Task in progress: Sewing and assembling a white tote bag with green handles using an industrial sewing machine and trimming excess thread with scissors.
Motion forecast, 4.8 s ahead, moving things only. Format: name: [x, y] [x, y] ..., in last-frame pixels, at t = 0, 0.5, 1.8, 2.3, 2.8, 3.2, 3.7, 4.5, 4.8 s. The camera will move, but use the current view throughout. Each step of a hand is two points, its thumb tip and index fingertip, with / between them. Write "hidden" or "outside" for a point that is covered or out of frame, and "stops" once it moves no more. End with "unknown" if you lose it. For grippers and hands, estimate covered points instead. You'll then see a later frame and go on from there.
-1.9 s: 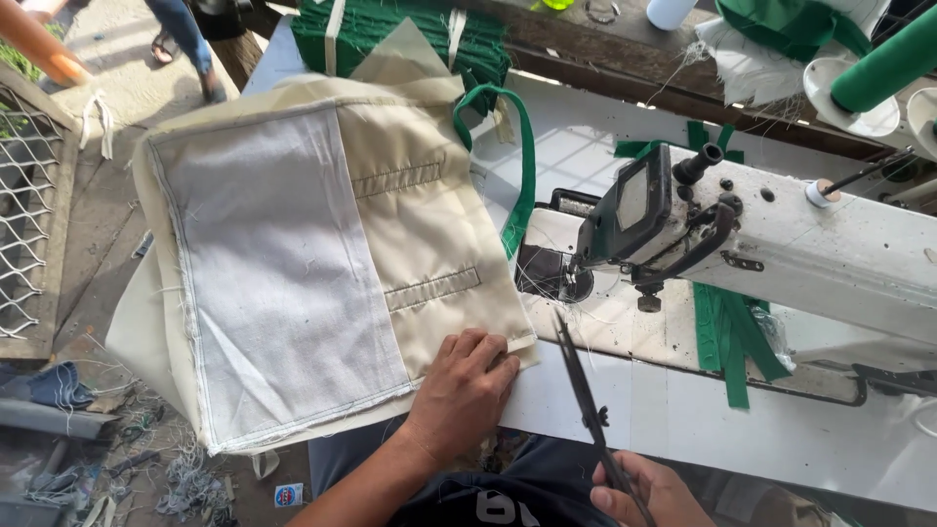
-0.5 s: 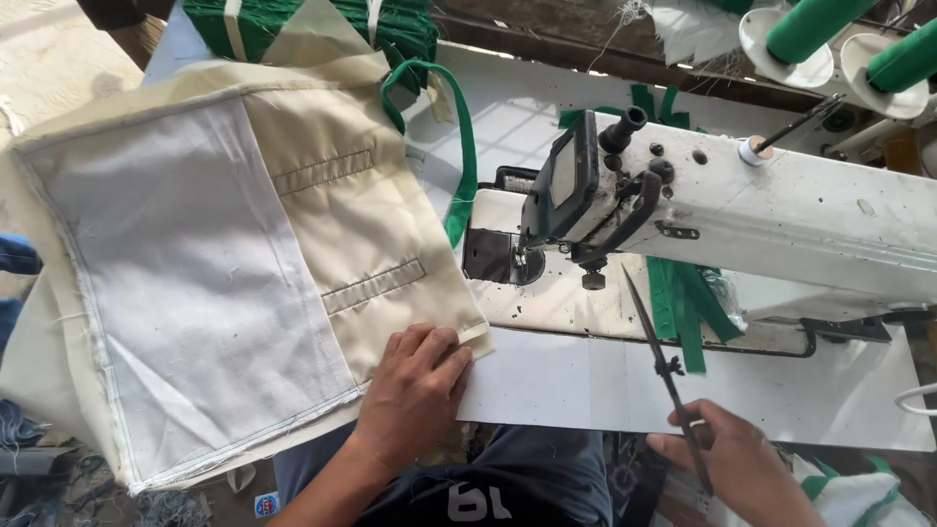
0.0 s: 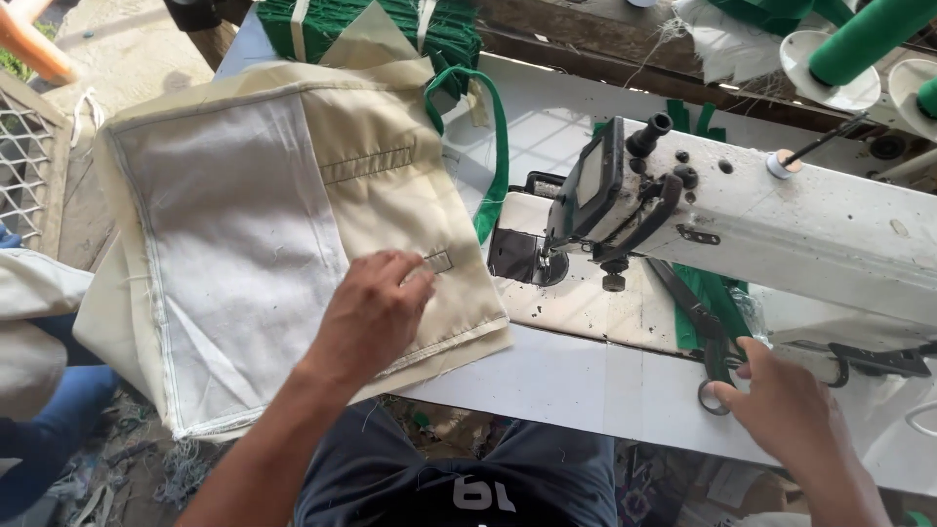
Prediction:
cream and white tote bag with green handles: [305, 242] [322, 244] stops
left hand: [431, 294]/[434, 275] [445, 370]/[422, 340] [417, 354]/[424, 351] [438, 360]/[432, 347] [440, 357]/[435, 357] [443, 357]/[437, 362] [439, 351]/[430, 360] [429, 347]/[422, 352] [436, 343]/[456, 341]
right hand: [704, 386]/[730, 347] [484, 362]/[468, 347] [483, 326]/[472, 324] [487, 336]/[473, 325] [495, 336]/[485, 324] [500, 334]/[494, 326] [499, 322]/[506, 323] [498, 316]/[516, 324] [499, 316]/[515, 323]

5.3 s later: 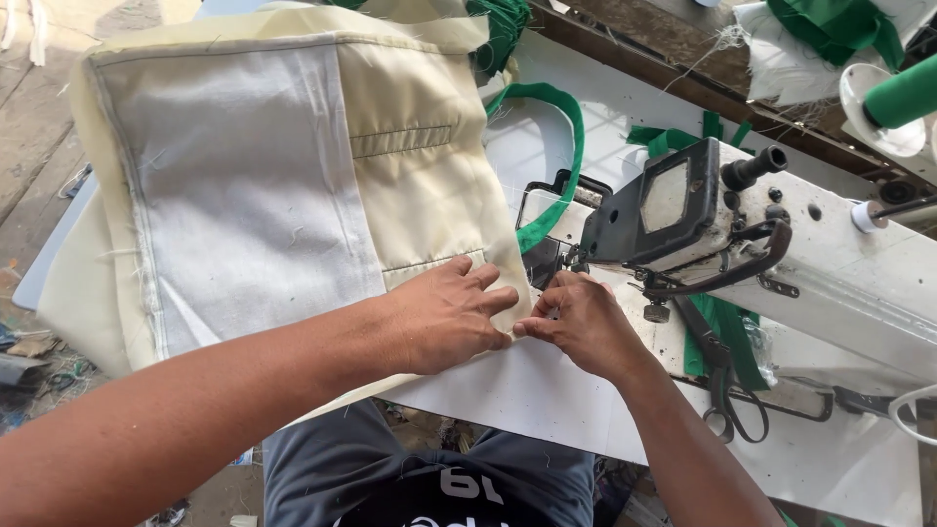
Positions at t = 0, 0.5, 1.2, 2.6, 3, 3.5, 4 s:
cream and white tote bag with green handles: [315, 212] [314, 209] [315, 225] [345, 306] [359, 321] [367, 322] [370, 323]
left hand: [475, 341]/[495, 350] [439, 366]/[492, 350] [492, 364]/[539, 325] [536, 364]/[572, 314] [550, 366]/[560, 313] stops
right hand: [515, 326]/[534, 332] [526, 319]/[538, 327] [540, 354]/[553, 320] [544, 351]/[560, 300] [549, 342]/[563, 297] stops

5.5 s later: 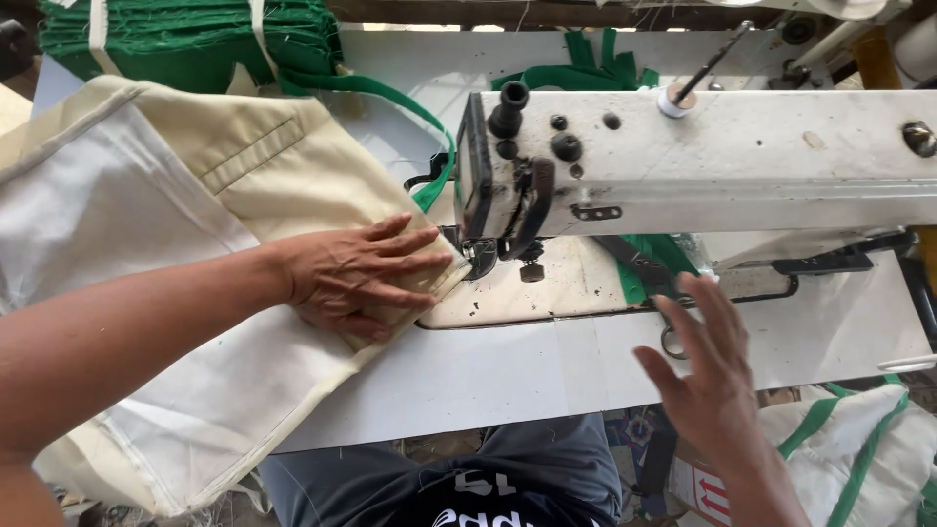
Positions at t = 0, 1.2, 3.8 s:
cream and white tote bag with green handles: [212, 263] [78, 341] [308, 233]
large black scissors: [654, 275] [642, 284] [606, 279]
left hand: [384, 339]/[440, 305] [313, 414]/[326, 361] unknown
right hand: [635, 351]/[659, 301] [657, 358]/[662, 339] [741, 318]/[740, 308]

